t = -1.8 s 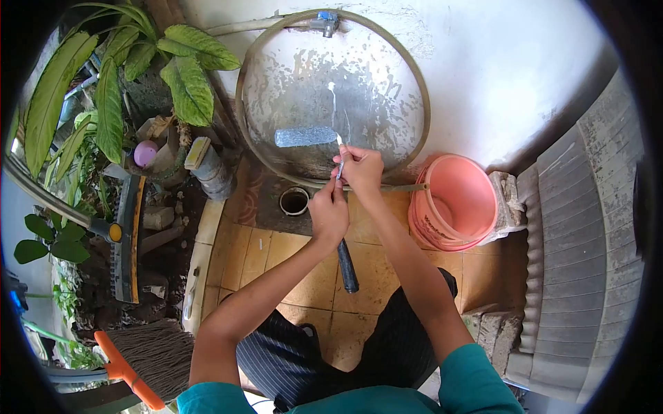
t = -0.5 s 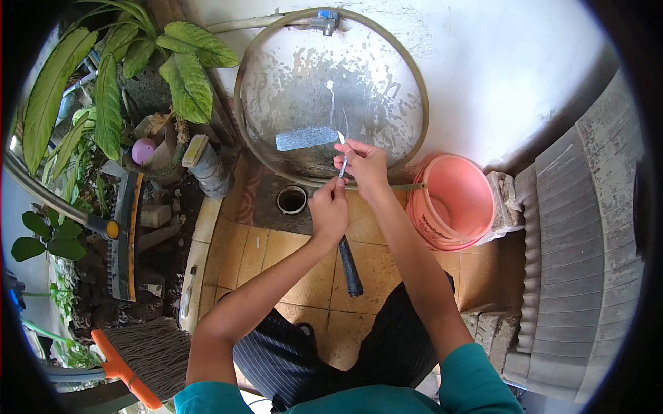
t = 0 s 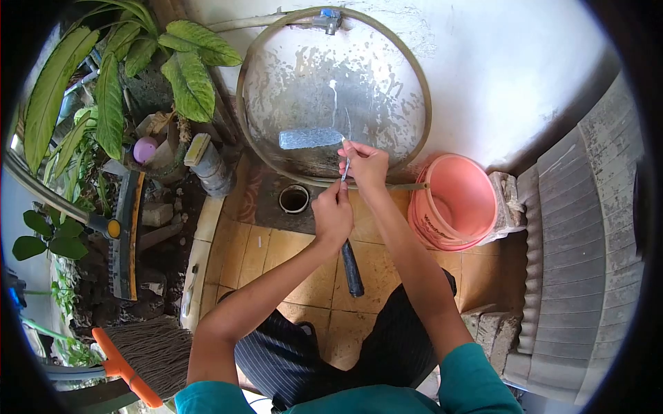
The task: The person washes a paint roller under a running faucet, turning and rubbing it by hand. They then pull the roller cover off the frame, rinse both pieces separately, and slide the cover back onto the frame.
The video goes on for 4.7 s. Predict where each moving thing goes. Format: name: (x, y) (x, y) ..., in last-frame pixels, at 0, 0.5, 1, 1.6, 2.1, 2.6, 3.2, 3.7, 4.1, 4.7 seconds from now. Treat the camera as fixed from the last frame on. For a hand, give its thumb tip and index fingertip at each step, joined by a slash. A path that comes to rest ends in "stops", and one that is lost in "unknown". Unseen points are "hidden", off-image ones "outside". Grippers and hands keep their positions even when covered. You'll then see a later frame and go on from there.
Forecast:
left hand: (343, 185)/(346, 186) (341, 179)/(350, 185) (347, 180)/(356, 188) (351, 181)/(358, 194) (338, 176)/(346, 185) (336, 174)/(342, 183) (331, 170)/(347, 182) (331, 169)/(345, 179) (338, 167)/(343, 175) (344, 176)/(347, 174)
right hand: (345, 143)/(343, 145) (347, 140)/(342, 140) (353, 137)/(348, 137) (356, 137)/(352, 139) (343, 141)/(340, 142) (339, 137)/(333, 140) (340, 138)/(329, 137) (340, 137)/(330, 136) (349, 131)/(337, 132) (349, 136)/(342, 138)

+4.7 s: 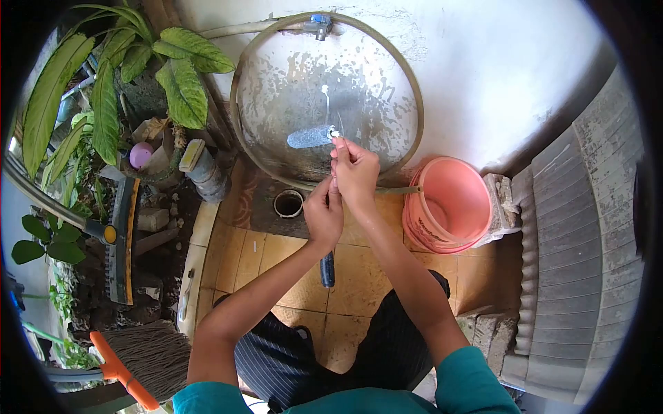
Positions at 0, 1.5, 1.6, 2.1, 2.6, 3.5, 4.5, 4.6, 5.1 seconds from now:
paint roller with blue cover and black handle: (335, 179) (336, 174) (337, 174) (331, 179) (332, 185) (320, 178) (313, 174) (313, 174) (307, 173)
left hand: (335, 181)/(338, 179) (337, 175)/(337, 179) (335, 176)/(336, 179) (333, 182)/(335, 182) (333, 183)/(335, 191) (319, 174)/(329, 183) (313, 169)/(323, 179) (312, 169)/(322, 180) (306, 169)/(317, 179)
right hand: (340, 141)/(333, 143) (341, 138)/(333, 144) (339, 140)/(333, 147) (335, 143)/(335, 149) (334, 148)/(330, 154) (306, 16)/(314, 17) (314, 16)/(314, 14) (315, 17)/(315, 14) (321, 18)/(320, 14)

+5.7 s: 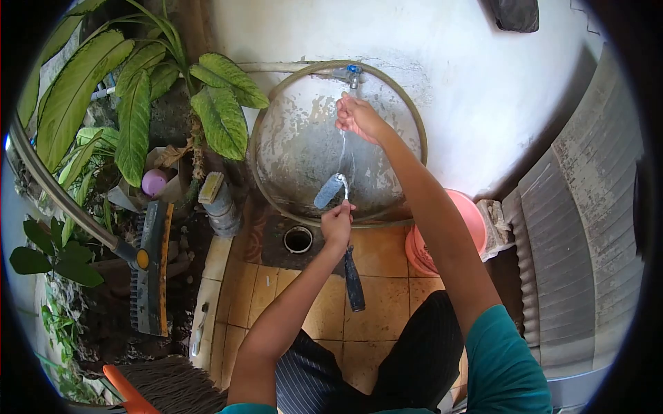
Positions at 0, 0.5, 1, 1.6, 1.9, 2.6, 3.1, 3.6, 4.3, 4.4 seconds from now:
paint roller with blue cover and black handle: (345, 205) (344, 190) (347, 163) (375, 169) (381, 154) (379, 146) (379, 145) (371, 135) (370, 143) (369, 143)
left hand: (345, 199)/(353, 208) (344, 183)/(351, 191) (349, 158)/(351, 160) (351, 122)/(355, 132) (360, 115)/(365, 117) (341, 128)/(347, 130) (347, 128)/(355, 125) (343, 119)/(344, 118) (344, 132)/(344, 131) (340, 135)/(340, 134)
right hand: (342, 94)/(343, 110) (345, 109)/(337, 112) (354, 176)/(351, 183) (390, 180)/(380, 185) (393, 162)/(381, 170) (404, 153)/(395, 159) (399, 150)/(388, 157) (384, 136)/(373, 143) (389, 144)/(379, 150) (387, 145)/(378, 150)

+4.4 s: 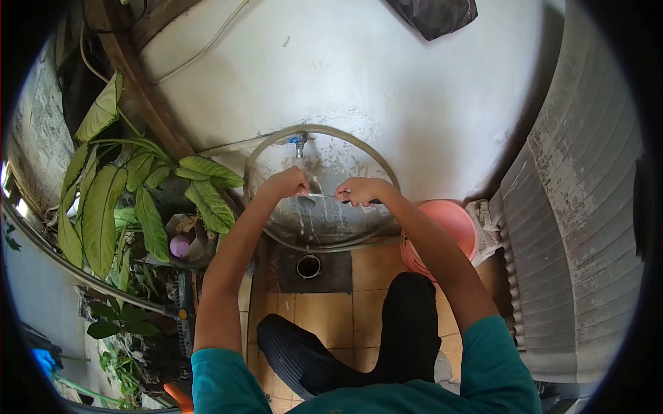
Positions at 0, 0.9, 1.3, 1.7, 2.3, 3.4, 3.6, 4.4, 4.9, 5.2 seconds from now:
left hand: (304, 194)/(304, 193) (305, 188)/(309, 185) (306, 186)/(306, 187) (307, 188)/(307, 187) (301, 180)/(299, 176) (298, 181)/(304, 180) (295, 183)/(304, 181) (299, 185)/(305, 183) (302, 181)/(305, 175) (302, 177)/(303, 174)
right hand: (340, 197)/(337, 200) (345, 196)/(339, 203) (343, 197)/(338, 203) (342, 199)/(338, 206) (350, 207)/(347, 202) (352, 207)/(350, 204) stops

